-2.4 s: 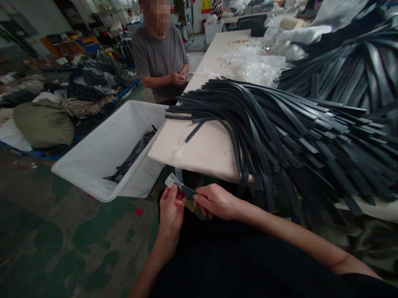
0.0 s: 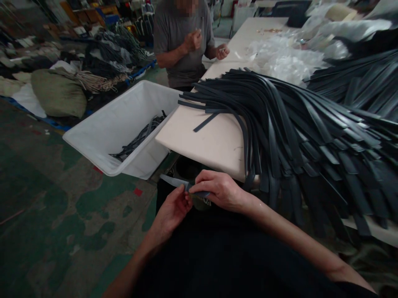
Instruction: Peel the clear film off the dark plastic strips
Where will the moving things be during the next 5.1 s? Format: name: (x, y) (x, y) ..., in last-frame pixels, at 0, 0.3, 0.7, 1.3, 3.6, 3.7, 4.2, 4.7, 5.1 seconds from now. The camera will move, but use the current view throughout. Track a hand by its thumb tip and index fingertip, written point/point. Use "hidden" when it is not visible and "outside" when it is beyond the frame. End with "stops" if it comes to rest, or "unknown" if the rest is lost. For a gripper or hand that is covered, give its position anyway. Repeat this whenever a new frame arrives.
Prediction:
dark plastic strip: (194, 191) (192, 193) (169, 210) (200, 220) hidden hidden hidden hidden hidden
clear film sleeve: (174, 181) (183, 188) (159, 207) (200, 224) hidden hidden hidden hidden hidden
small bunch of dark plastic strips: hidden hidden hidden hidden (277, 100) (282, 102) (276, 156) (250, 184) (257, 164)
left hand: (184, 186)/(183, 188) (175, 183)/(183, 183) (110, 189)/(112, 183) (195, 183)/(199, 180) (166, 154)/(167, 152) (177, 155)/(178, 151) (248, 130)/(252, 137) (224, 129)/(231, 126) (256, 149)/(258, 152)
right hand: (200, 191)/(189, 194) (198, 195)/(192, 200) (235, 205)/(228, 218) (228, 142)/(211, 143) (269, 92)/(272, 95) (275, 86)/(275, 92) (276, 170)/(269, 164) (270, 235)/(259, 223) (252, 177)/(251, 188)

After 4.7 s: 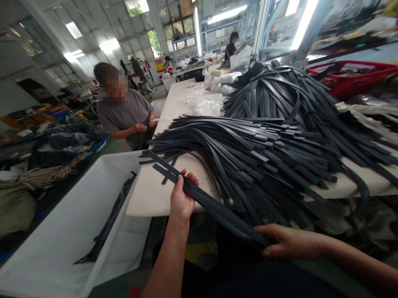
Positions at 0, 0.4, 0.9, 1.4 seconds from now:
small bunch of dark plastic strips: (224, 215) (214, 197) (211, 190) (225, 192)
left hand: (180, 175)/(184, 171) (205, 186)/(212, 184) (207, 191)/(206, 194) (208, 192)/(211, 187)
right hand: (268, 259)/(256, 250) (214, 214)/(221, 223) (213, 206)/(217, 222) (224, 209)/(222, 215)

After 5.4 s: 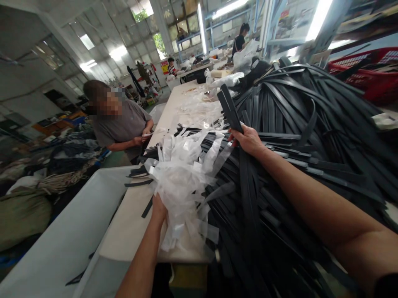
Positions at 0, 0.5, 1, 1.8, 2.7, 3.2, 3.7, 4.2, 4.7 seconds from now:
small bunch of dark plastic strips: (243, 153) (259, 160) (242, 192) (194, 284) (108, 278) (92, 275) outside outside (121, 296)
dark plastic strip: hidden hidden hidden (170, 281) (63, 289) (39, 262) outside outside outside
bundle of clear film sleeves: (183, 182) (181, 185) (179, 188) (172, 195) stops
clear film sleeve: hidden hidden hidden (145, 236) outside (113, 261) outside (52, 282) outside
right hand: (231, 131)/(229, 132) (252, 119)/(247, 121) unknown

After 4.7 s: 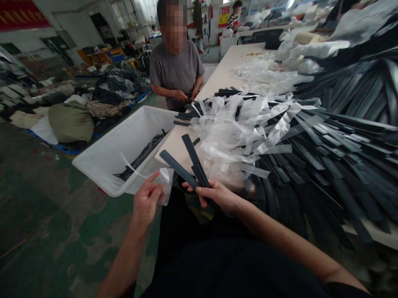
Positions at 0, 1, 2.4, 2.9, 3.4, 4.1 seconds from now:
small bunch of dark plastic strips: (199, 172) (178, 158) (192, 189) (187, 183) (183, 194) (176, 198)
dark plastic strip: (180, 171) (162, 155) (174, 190) (176, 192) (174, 200) (180, 207)
clear film sleeve: (163, 182) (181, 197) (152, 184) (155, 184) (149, 192) (164, 201)
left hand: (163, 185)/(159, 174) (191, 222)/(192, 218) (150, 181)/(153, 181) (165, 186)/(167, 186) (161, 194)/(164, 192) (173, 204)/(177, 204)
right hand: (196, 191)/(190, 193) (174, 172)/(171, 173) (192, 197)/(194, 205) (187, 197)/(190, 206) (183, 203)/(187, 211) (182, 207)/(188, 216)

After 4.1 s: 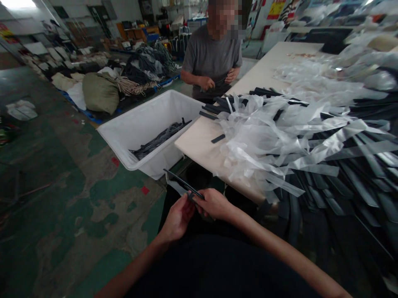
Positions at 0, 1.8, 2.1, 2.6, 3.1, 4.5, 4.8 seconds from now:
small bunch of dark plastic strips: (190, 188) (235, 189) (249, 169) (253, 157) (292, 161) (260, 200) (258, 203)
dark plastic strip: (192, 198) (177, 214) (184, 231) (211, 230) (223, 197) hidden (119, 64)
clear film sleeve: (177, 187) (167, 210) (182, 227) (209, 232) (218, 204) hidden (125, 66)
left hand: (185, 193)/(189, 194) (128, 184)/(133, 178) (170, 180)/(171, 175) (213, 196)/(216, 189) (212, 210)/(210, 215) unknown
right hand: (194, 198)/(199, 208) (223, 210)/(217, 213) (232, 182)/(216, 178) (233, 169)/(220, 167) (250, 172)/(238, 174) (245, 209)/(228, 207) (243, 210)/(229, 209)

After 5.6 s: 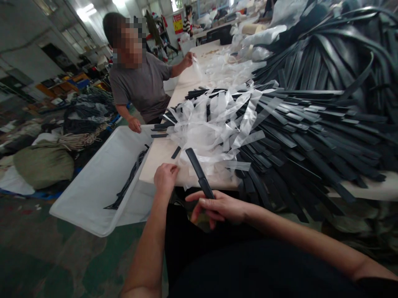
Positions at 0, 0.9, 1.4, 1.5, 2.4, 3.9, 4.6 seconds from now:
small bunch of dark plastic strips: (203, 182) (204, 154) (180, 185) (181, 183) (165, 195) (175, 199) (175, 208)
clear film sleeve: (177, 167) (106, 215) (170, 213) (177, 213) (180, 231) (181, 227) (183, 220)
left hand: (178, 168)/(178, 168) (93, 227)/(95, 232) (169, 224)/(171, 222) (179, 231)/(181, 229) (177, 219)/(175, 213) (182, 228)/(183, 227) (182, 231)/(187, 232)
right hand: (199, 201)/(186, 202) (193, 159)/(190, 163) (175, 202)/(177, 215) (175, 198)/(176, 210) (168, 210)/(171, 212) (174, 220)/(184, 221) (182, 220)/(187, 220)

